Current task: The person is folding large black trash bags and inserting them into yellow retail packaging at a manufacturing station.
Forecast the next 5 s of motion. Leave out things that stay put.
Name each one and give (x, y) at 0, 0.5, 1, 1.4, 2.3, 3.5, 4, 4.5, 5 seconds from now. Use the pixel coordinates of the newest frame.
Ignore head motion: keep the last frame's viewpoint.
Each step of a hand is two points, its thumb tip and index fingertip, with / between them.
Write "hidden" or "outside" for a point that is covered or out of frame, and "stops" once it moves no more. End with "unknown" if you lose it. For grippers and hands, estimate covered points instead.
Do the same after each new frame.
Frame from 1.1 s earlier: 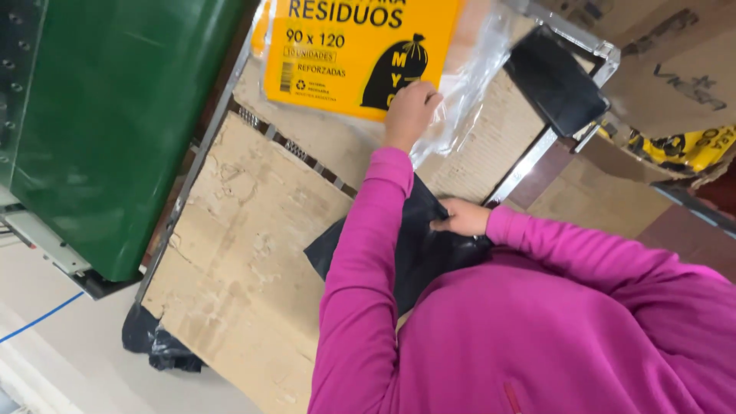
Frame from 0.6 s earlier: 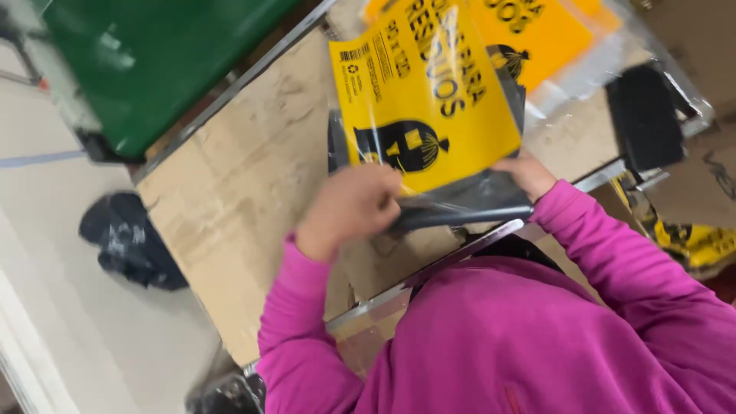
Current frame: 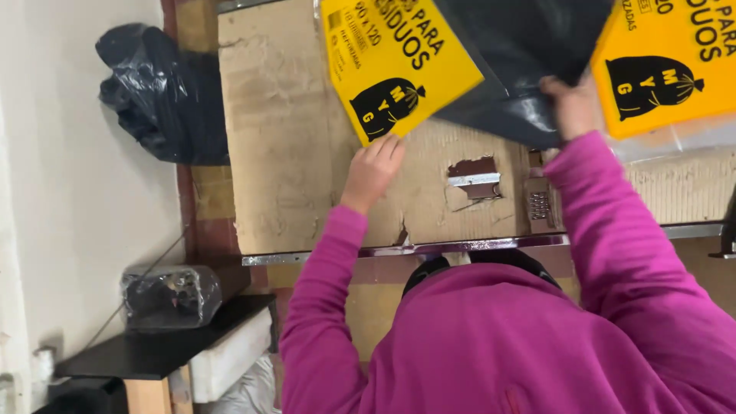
yellow printed packaging sleeve: (391, 60) (361, 59) (354, 60) (342, 60) (362, 65) outside outside hidden hidden
folded black trash bag bundle: (517, 63) (556, 180) (506, 154) (426, 182) (409, 188) hidden hidden hidden hidden
large black trash bag sheets: hidden hidden hidden hidden hidden hidden outside (450, 163) (409, 155)
left hand: (397, 156)/(401, 144) (413, 130)/(404, 130) (380, 151)/(376, 144) (342, 161)/(335, 161) (336, 177)/(337, 178) (479, 136)/(480, 138) (461, 151)/(465, 147) (418, 215)/(419, 211) (275, 226)/(255, 230)
right hand: (551, 83)/(557, 76) (619, 216)/(620, 205) (564, 168)/(556, 167) (502, 260)/(484, 260) (454, 125)/(465, 124) outside outside outside (569, 82)/(589, 68)

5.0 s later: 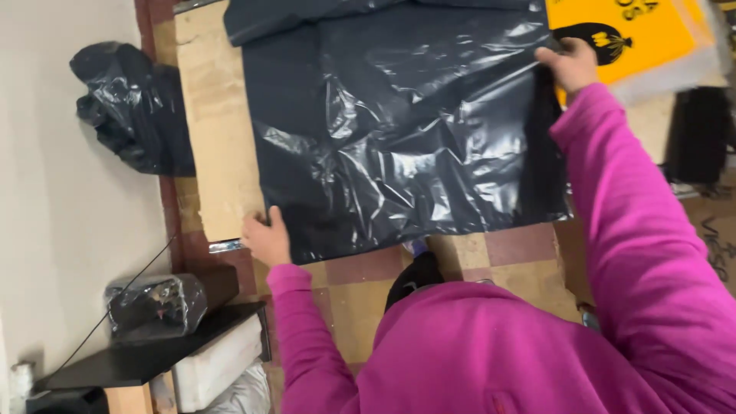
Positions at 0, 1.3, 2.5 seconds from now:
large black trash bag sheets: (397, 127) (375, 133) (403, 84)
left hand: (275, 208)/(256, 214) (125, 218)/(148, 203) (261, 124)/(264, 135)

